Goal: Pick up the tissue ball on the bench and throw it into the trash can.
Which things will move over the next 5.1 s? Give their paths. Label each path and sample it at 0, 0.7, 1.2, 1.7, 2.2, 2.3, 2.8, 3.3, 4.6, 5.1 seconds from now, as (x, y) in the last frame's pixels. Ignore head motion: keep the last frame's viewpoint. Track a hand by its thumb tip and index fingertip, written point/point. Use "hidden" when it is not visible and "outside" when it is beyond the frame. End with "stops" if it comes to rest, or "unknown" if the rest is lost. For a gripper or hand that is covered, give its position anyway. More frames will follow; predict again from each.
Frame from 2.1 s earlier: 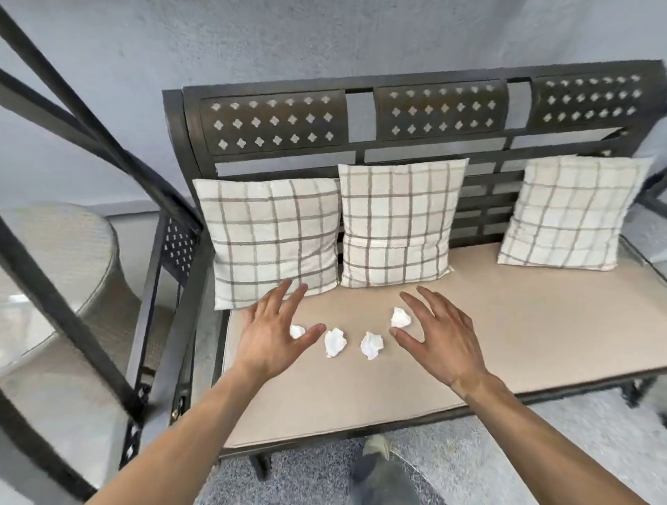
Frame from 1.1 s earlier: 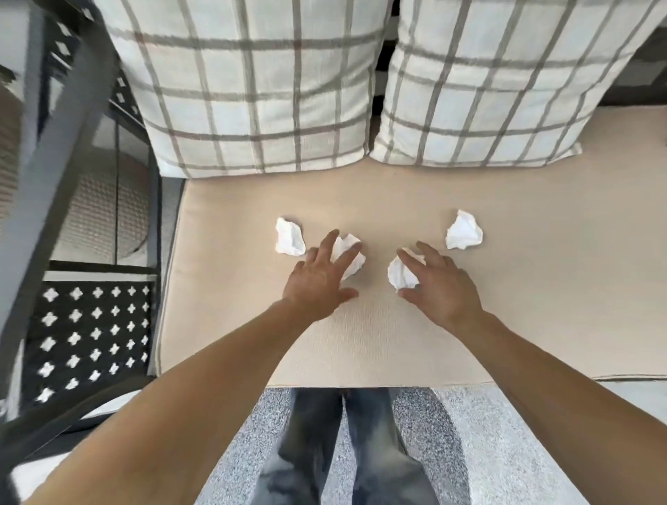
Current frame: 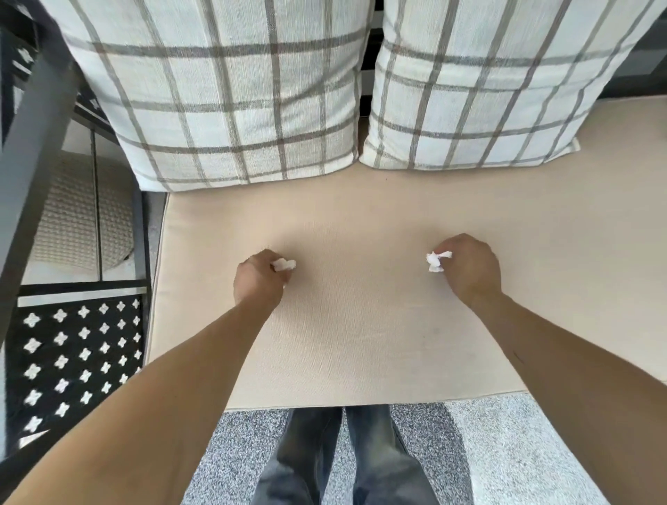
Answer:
crumpled white tissue: (283, 266) (179, 216) hidden hidden hidden hidden hidden hidden hidden hidden
crumpled white tissue: (437, 260) (363, 194) hidden hidden hidden hidden hidden hidden hidden hidden
left hand: (287, 265)/(287, 269) (190, 216)/(204, 192) unknown
right hand: (439, 265)/(430, 264) (377, 176)/(344, 175) unknown

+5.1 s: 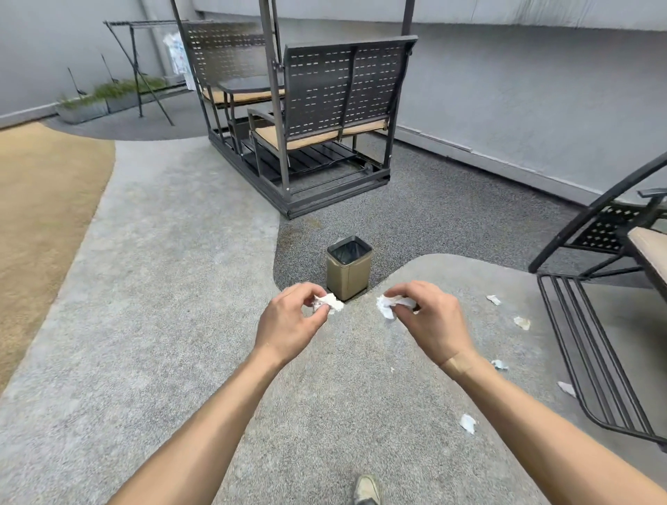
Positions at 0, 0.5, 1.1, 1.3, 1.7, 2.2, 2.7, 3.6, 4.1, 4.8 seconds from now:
crumpled white tissue: (329, 303) (347, 210) (334, 161) (333, 154) (338, 143) (349, 142) (340, 176) (343, 246) (345, 225) hidden
crumpled white tissue: (391, 305) (395, 211) (364, 162) (361, 157) (363, 149) (367, 152) (359, 185) (351, 247) (351, 226) hidden
left hand: (329, 302)/(329, 294) (343, 220)/(341, 216) (334, 171)/(334, 167) (333, 165)/(333, 161) (338, 153)/(338, 149) (348, 151)/(348, 147) (340, 181)/(339, 179) (341, 246)/(340, 245) (345, 220)/(343, 218) (370, 138)/(373, 131)
right hand: (397, 303)/(388, 292) (398, 221)/(395, 213) (367, 171)/(365, 166) (364, 166)/(363, 161) (366, 157)/(365, 152) (367, 158)/(367, 155) (360, 191)/(359, 188) (353, 250)/(353, 247) (359, 223)/(360, 220) (381, 145)/(391, 141)

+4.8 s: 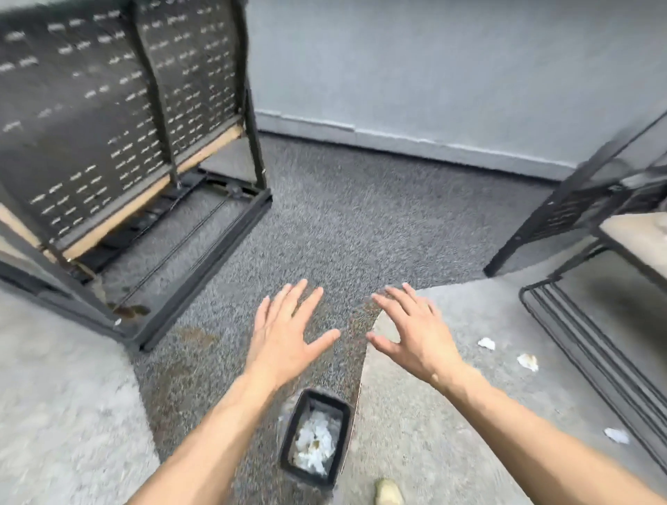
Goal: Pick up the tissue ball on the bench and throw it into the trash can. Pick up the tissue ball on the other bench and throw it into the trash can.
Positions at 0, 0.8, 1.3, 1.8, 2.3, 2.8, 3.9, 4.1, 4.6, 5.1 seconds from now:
left hand: (340, 328)/(323, 283) outside outside outside outside outside outside outside outside outside
right hand: (374, 333)/(381, 294) outside outside outside outside outside outside outside outside outside

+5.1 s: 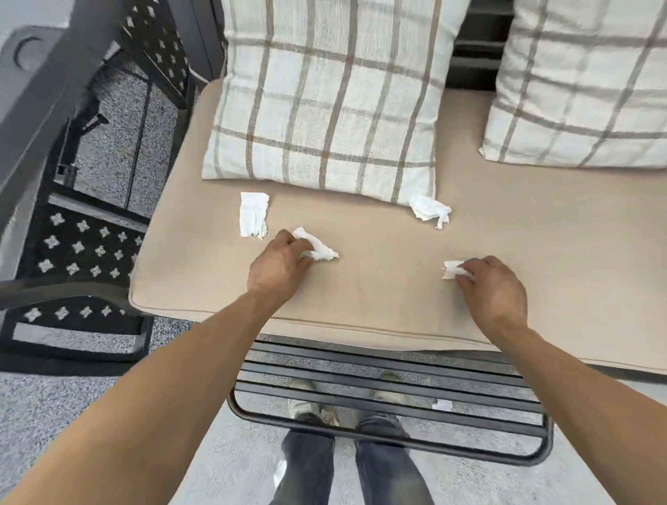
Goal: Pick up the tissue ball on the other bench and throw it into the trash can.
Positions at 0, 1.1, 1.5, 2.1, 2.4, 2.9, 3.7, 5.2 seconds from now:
folded white tissue: (253, 214) (266, 221) (239, 214) hidden hidden hidden hidden hidden
twisted white tissue: (430, 210) (417, 231) (401, 208) hidden hidden hidden hidden hidden
left hand: (309, 255)/(308, 247) (254, 228)/(253, 229) (204, 220)/(209, 213) unknown
right hand: (465, 275)/(463, 271) (420, 234)/(414, 229) (408, 209)/(396, 195) unknown

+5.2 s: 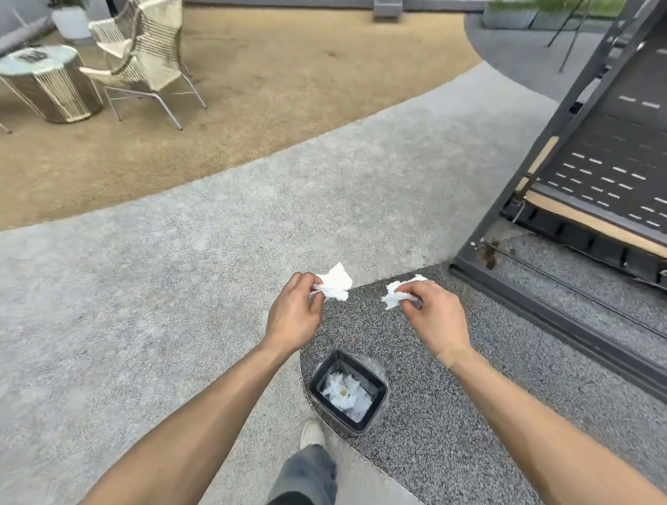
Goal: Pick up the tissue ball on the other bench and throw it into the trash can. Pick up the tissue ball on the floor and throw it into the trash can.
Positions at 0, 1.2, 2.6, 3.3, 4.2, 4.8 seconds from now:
folded white tissue: (333, 282) (337, 378) (341, 340) hidden hidden hidden
twisted white tissue: (400, 293) (360, 392) (357, 353) hidden hidden hidden
left hand: (320, 291)/(319, 285) (329, 375)/(328, 371) (388, 271)/(388, 238) outside unknown
right hand: (403, 301)/(397, 292) (364, 391)/(363, 384) (410, 283)/(429, 257) outside unknown

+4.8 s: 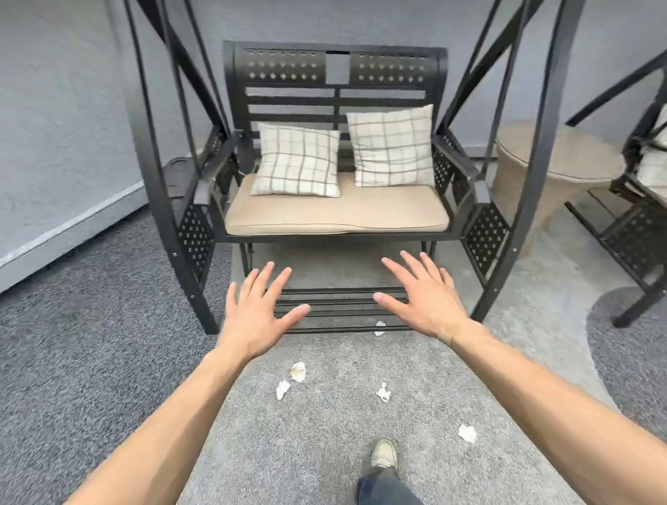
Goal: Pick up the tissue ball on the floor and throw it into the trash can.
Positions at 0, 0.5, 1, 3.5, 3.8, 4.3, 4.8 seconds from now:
crumpled white tissue: (282, 389) (282, 389) hidden (293, 396) (293, 396) (302, 387) (345, 350)
stained crumpled tissue: (298, 372) (298, 372) hidden (291, 390) (291, 390) (300, 382) (344, 345)
twisted white tissue: (384, 392) (384, 392) (384, 392) (454, 442) (454, 443) (425, 401) (398, 361)
crumpled white tissue: (467, 433) (467, 433) (467, 433) (458, 425) (452, 426) (429, 408) (393, 354)
left hand: (305, 306)/(288, 267) (371, 273)/(351, 247) (359, 305)/(349, 285) (288, 396)/(284, 390) (289, 393)/(287, 390) (298, 385)/(297, 382) (341, 346)/(345, 341)
right hand: (378, 295)/(387, 258) (429, 269)/(433, 247) (419, 307)/(429, 291) (452, 435)/(462, 433) (451, 435)/(459, 437) (432, 412)/(435, 411) (395, 355)/(397, 352)

